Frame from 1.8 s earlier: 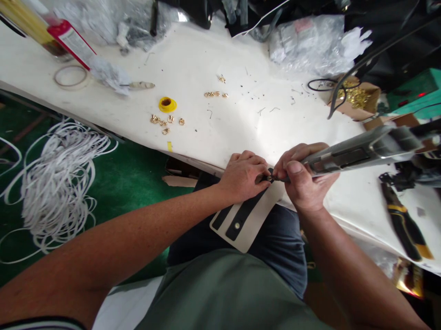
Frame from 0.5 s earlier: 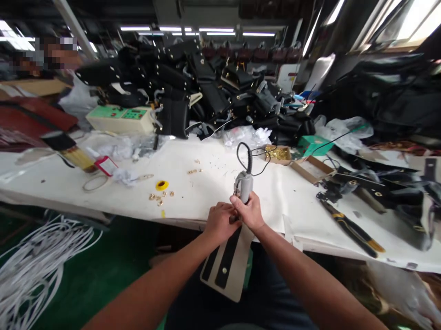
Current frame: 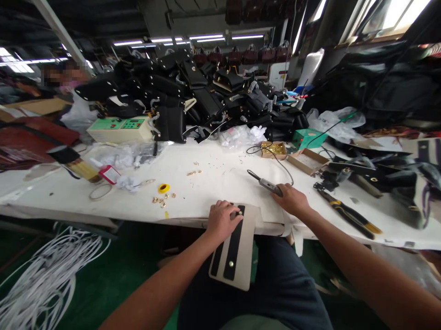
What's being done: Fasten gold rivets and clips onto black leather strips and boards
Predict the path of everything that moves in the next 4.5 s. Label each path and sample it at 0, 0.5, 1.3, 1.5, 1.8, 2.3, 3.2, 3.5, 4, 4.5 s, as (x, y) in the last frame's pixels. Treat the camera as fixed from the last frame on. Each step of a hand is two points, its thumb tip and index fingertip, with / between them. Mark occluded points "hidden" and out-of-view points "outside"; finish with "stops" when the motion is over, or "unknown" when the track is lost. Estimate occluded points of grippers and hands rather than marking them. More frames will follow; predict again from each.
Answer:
grey electric screwdriver: (277, 190) (288, 196) stops
black and beige leather panel with handle: (234, 246) (237, 243) (237, 240) (237, 240) (240, 240) (241, 247) (239, 237) (241, 231) (232, 226) (233, 228)
left hand: (241, 217)/(240, 213) (240, 217)/(238, 213) (229, 222)/(237, 224) (229, 222)/(237, 224) (231, 222)/(239, 224) (233, 224)/(234, 240) (226, 212)/(231, 215) (237, 231)/(244, 232) (235, 227)/(239, 237) (236, 228)/(239, 239)
right hand: (273, 192)/(276, 189) (246, 239)/(245, 232) (241, 225)/(238, 217) (240, 227)/(240, 228) (241, 227)/(238, 225) (243, 231)/(238, 231) (253, 223)/(255, 229) (259, 211)/(261, 206) (246, 247)/(243, 241) (248, 252)/(241, 249)

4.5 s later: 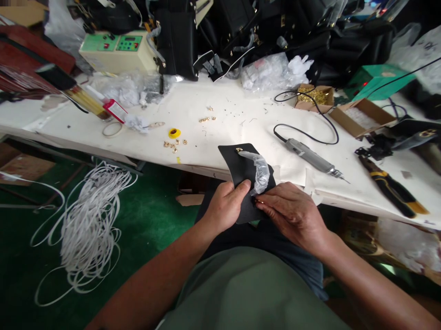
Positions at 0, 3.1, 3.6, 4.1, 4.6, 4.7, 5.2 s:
black and beige leather panel with handle: hidden (232, 66) (183, 195) (166, 206) (161, 204) (161, 202) (175, 193)
gold clip: hidden hidden hidden (181, 143) (171, 157) (163, 178) (173, 184)
left hand: (252, 182)/(252, 194) (211, 142)/(213, 144) (163, 188)/(171, 185) (152, 198)/(163, 194) (150, 194)/(157, 191) (152, 193)/(158, 191) (171, 194)/(172, 190)
right hand: (262, 207)/(255, 204) (237, 68)/(244, 80) (173, 210)/(178, 213) (181, 145)/(182, 142) (168, 158)/(174, 157) (162, 177)/(167, 175) (176, 186)/(173, 186)

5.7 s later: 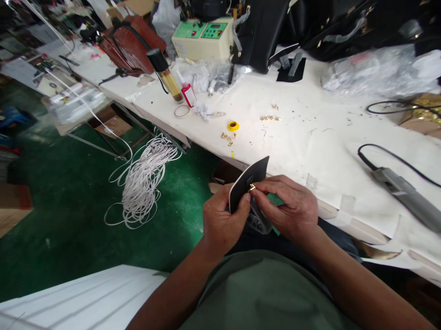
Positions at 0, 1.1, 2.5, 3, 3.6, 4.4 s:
black and beige leather panel with handle: (249, 192) (266, 195) (320, 210) (318, 206) (313, 207) (301, 202)
gold clip: (252, 187) (267, 195) hidden hidden hidden hidden
left hand: (245, 196)/(247, 188) (259, 204)/(266, 192) (330, 189)/(318, 188) (330, 180)/(324, 178) (324, 178)/(322, 178) (324, 176)/(327, 171)
right hand: (255, 192)/(253, 191) (270, 198)/(268, 201) (346, 187)/(329, 196) (339, 179)/(345, 188) (333, 177)/(340, 184) (331, 177)/(332, 181)

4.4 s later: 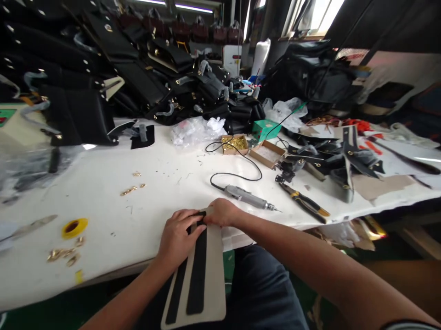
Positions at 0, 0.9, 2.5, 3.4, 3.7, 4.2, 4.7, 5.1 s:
black and beige leather panel with handle: (196, 270) (197, 264) (198, 257) (198, 267) stops
right hand: (206, 222)/(210, 224) (260, 185)/(259, 186) (262, 150)/(262, 151) (271, 184)/(270, 185) (263, 182)/(263, 184) (259, 183)/(259, 186) (270, 186)/(269, 187) (270, 184)/(270, 186)

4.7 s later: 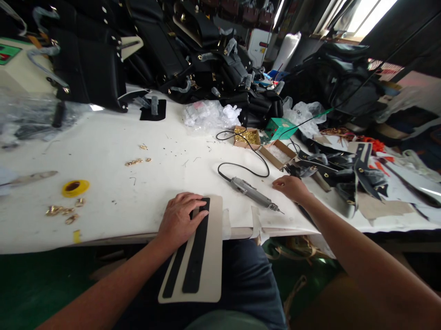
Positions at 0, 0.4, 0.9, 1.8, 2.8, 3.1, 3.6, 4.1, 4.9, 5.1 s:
grey electric screwdriver: (253, 193) (253, 193) (253, 193) (253, 193) (253, 193) (253, 193) (253, 193) (253, 193) (238, 175) (235, 171)
black and beige leather panel with handle: (194, 249) (195, 249) (194, 250) (196, 250) (205, 256) (204, 258) (204, 257) (206, 251) stops
right hand: (275, 186)/(273, 186) (275, 184)/(274, 185) (265, 181)/(266, 185) (263, 181)/(264, 183) (204, 211)/(207, 213) stops

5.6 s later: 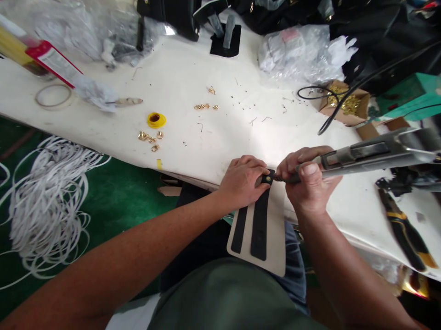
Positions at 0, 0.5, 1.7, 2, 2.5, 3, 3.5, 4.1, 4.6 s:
grey electric screwdriver: (362, 157) (356, 155) (353, 153) (350, 153) (357, 155) (353, 156) (351, 158) (340, 153) (323, 148)
right hand: (301, 163)/(302, 167) (295, 163)/(291, 167) (337, 147)/(319, 157) (350, 142)/(322, 157) (311, 159)/(308, 163) (292, 167)/(299, 166) (291, 163)/(297, 167) (283, 157)/(290, 169) (278, 153)/(283, 166)

